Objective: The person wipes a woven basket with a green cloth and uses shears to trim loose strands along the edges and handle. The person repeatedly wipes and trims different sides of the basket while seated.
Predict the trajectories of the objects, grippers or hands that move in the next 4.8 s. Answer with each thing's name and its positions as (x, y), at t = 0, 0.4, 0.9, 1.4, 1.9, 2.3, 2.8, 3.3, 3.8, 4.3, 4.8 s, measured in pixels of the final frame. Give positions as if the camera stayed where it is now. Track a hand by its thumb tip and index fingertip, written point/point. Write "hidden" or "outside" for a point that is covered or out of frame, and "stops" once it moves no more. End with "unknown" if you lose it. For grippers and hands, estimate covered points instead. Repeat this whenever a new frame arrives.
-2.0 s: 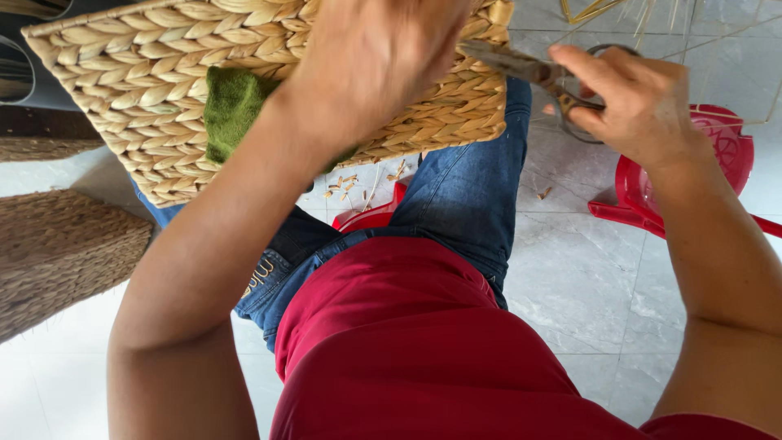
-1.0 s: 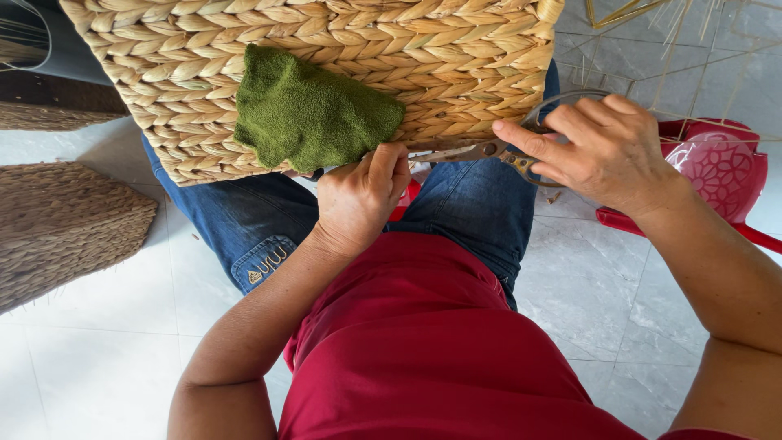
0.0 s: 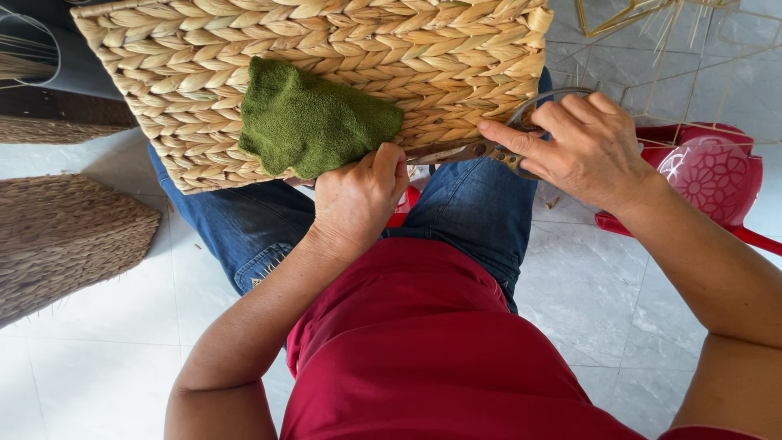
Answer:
woven rectangular basket with handle cutouts: (320, 73) (330, 60) (336, 57) (336, 72) (336, 85) (347, 57) (344, 28) (336, 39) (361, 48) (355, 49) (368, 61)
green cloth: (313, 120) (313, 120) (313, 120) (336, 132) (342, 162) (362, 123) (323, 111) (455, 15) (217, 84) (501, 31) (549, 39)
metal shears: (486, 149) (484, 151) (548, 93) outside outside outside stops
left hand: (402, 158)/(391, 167) (407, 151)/(395, 163) (436, 260)/(413, 251) (350, 171)/(305, 112) (348, 192)/(308, 151) (356, 166)/(335, 115) (252, 145)/(188, 90) (181, 122)/(170, 77) (182, 123)/(170, 78) (181, 129)/(170, 81) (183, 140)/(175, 96)
right hand: (516, 161)/(479, 132) (523, 166)/(483, 132) (547, 121)/(561, 72) outside outside outside (351, 156)/(319, 93) (469, 53)/(466, 3) (269, 121)/(220, 77) (522, 59)/(524, 9) (553, 68)/(582, 23)

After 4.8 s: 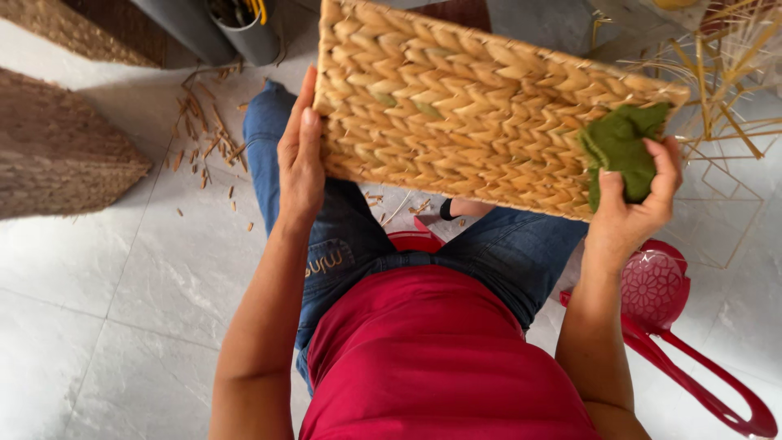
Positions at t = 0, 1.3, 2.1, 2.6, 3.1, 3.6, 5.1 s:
woven rectangular basket with handle cutouts: (489, 112) (450, 142) (487, 123) (483, 105) (485, 88) (489, 85) (483, 88)
green cloth: (623, 149) (588, 127) stops
metal shears: outside outside (629, 47) (686, 179) (463, 162) (464, 161) (449, 159)
left hand: (311, 114)/(310, 73) (282, 130)/(278, 102) (304, 118)/(298, 91) (361, 171)/(354, 157) (365, 152)/(353, 150) (368, 158)/(355, 153) (377, 214)/(380, 204)
right hand: (609, 169)/(645, 146) (701, 87)/(713, 63) (645, 55)/(640, 28) (628, 202)/(656, 142) (498, 195)/(479, 148) (498, 195)/(478, 146) (482, 190)/(464, 143)

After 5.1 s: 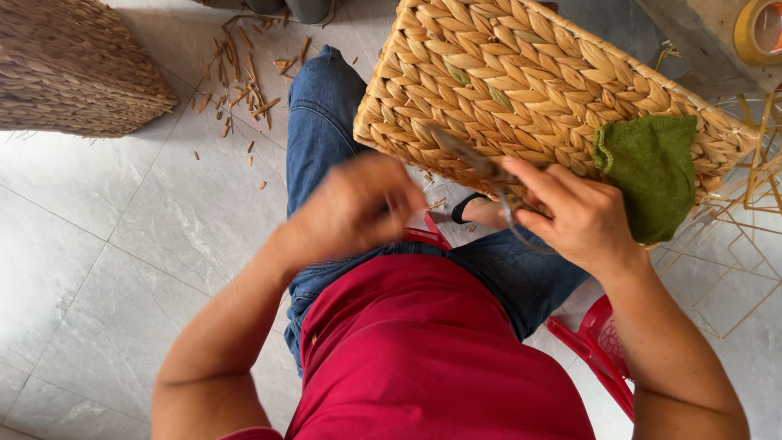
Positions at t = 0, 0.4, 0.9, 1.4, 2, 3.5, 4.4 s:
metal shears: (491, 171) (526, 169) (522, 170) (520, 172) (521, 172) (482, 145) (593, 201)
left hand: (405, 214)/(411, 205) (394, 169)/(400, 128) (379, 118)/(385, 94) (388, 68)/(394, 47) (417, 26)/(409, 26) (409, 102)/(400, 91) (398, 97)/(377, 26)
right hand: (516, 209)/(511, 157) (536, 205)/(541, 157) (527, 207)/(538, 160) (526, 211)/(536, 161) (526, 212)/(536, 162) (504, 190)/(492, 134) (583, 232)/(613, 189)

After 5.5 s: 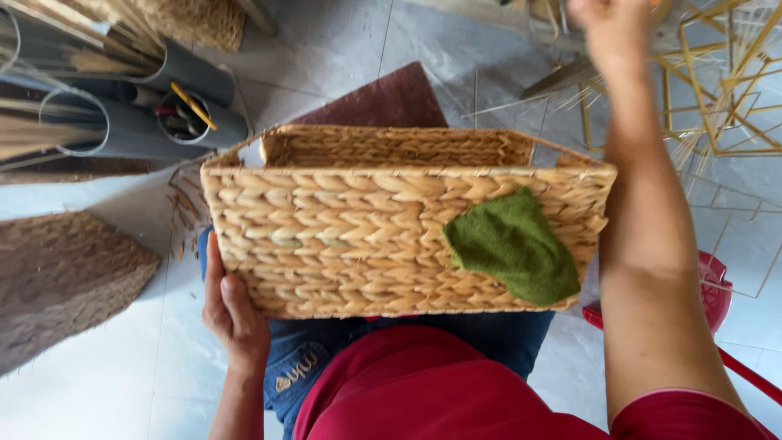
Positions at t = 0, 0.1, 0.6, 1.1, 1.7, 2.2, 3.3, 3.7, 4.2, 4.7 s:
woven rectangular basket with handle cutouts: (403, 226) (406, 223) (402, 221) (413, 209) (403, 223) (407, 221) (409, 186) (408, 230) (382, 222) (525, 376)
green cloth: (513, 244) (513, 244) (489, 212) (255, 227) (441, 217) (362, 279) (464, 246) (555, 279) (548, 308) (650, 290)
left hand: (227, 277)/(213, 239) (228, 274)/(213, 234) (238, 262)/(219, 221) (238, 255)/(225, 217) (240, 267)/(222, 224) (236, 262)/(221, 219) (233, 231)/(220, 186) (235, 250)/(209, 217) (599, 172)/(549, 155) (492, 341)/(427, 293)
right hand: (580, 5)/outside (645, 32)/(648, 22) (489, 237)/(476, 219) (278, 254)/(238, 251) (460, 238)/(446, 216) (385, 300)/(357, 295) (456, 272)/(452, 252) (540, 275)/(563, 257) (546, 306)/(556, 282) (668, 298)/(685, 255)

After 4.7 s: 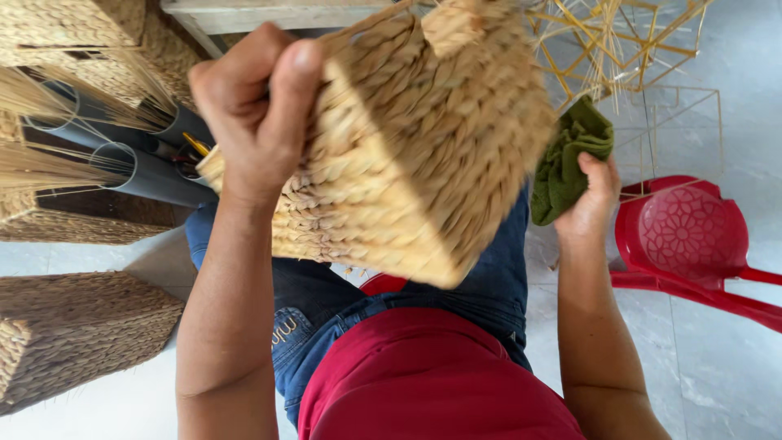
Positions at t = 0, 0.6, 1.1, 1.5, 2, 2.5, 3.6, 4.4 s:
woven rectangular basket with handle cutouts: (397, 153) (380, 183) (368, 216) (371, 212) (366, 210) (365, 230) stops
green cloth: (568, 159) (531, 175) (441, 262) (325, 267) (367, 266) (474, 282) (449, 236) (523, 215)
left hand: (304, 50)/(303, 97) (180, 137)/(233, 151) (226, 183)/(244, 209) (227, 207)/(240, 231) (231, 184)/(248, 211) (407, 209)/(389, 171) (399, 216)/(395, 188) (409, 208)/(392, 190)
right hand: (585, 159)/(586, 122) (514, 173)/(517, 146) (430, 293)/(448, 248) (353, 285)/(326, 276) (388, 286)/(363, 277) (493, 308)/(479, 266) (448, 187)/(451, 195) (552, 169)/(559, 164)

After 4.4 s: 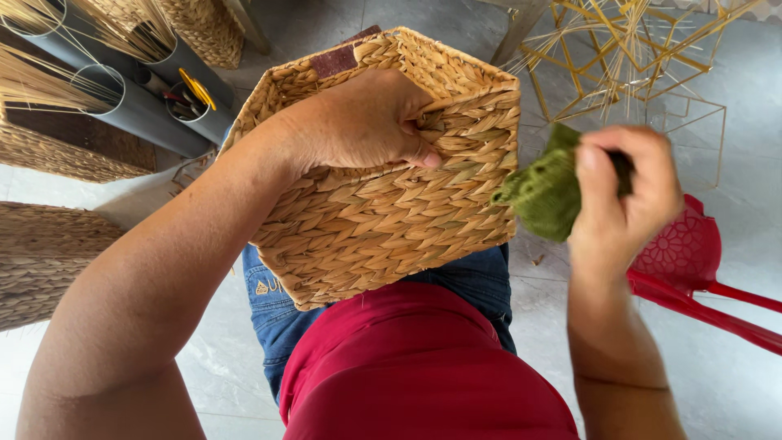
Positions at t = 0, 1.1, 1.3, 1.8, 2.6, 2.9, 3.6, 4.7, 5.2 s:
woven rectangular basket with handle cutouts: (385, 181) (388, 159) (382, 160) (382, 175) (377, 164) (389, 152) (381, 169) (388, 165) (391, 169)
green cloth: (552, 186) (304, 226) (257, 242) (474, 196) (455, 210) (330, 199) (373, 195) (289, 279) (454, 196)
left hand: (437, 167)/(419, 147) (197, 116)/(265, 116) (189, 122)/(254, 122) (238, 153)/(265, 132) (247, 138)/(282, 135) (280, 94)/(276, 146) (340, 97)/(330, 118) (435, 83)/(431, 99) (445, 75)/(438, 89)
right hand: (591, 141)/(598, 137) (307, 235)/(283, 213) (266, 264)/(231, 241) (489, 204)/(481, 178) (474, 203)/(451, 181) (340, 224)/(329, 184) (394, 229)/(378, 193) (327, 302)/(292, 281) (460, 222)/(459, 187)

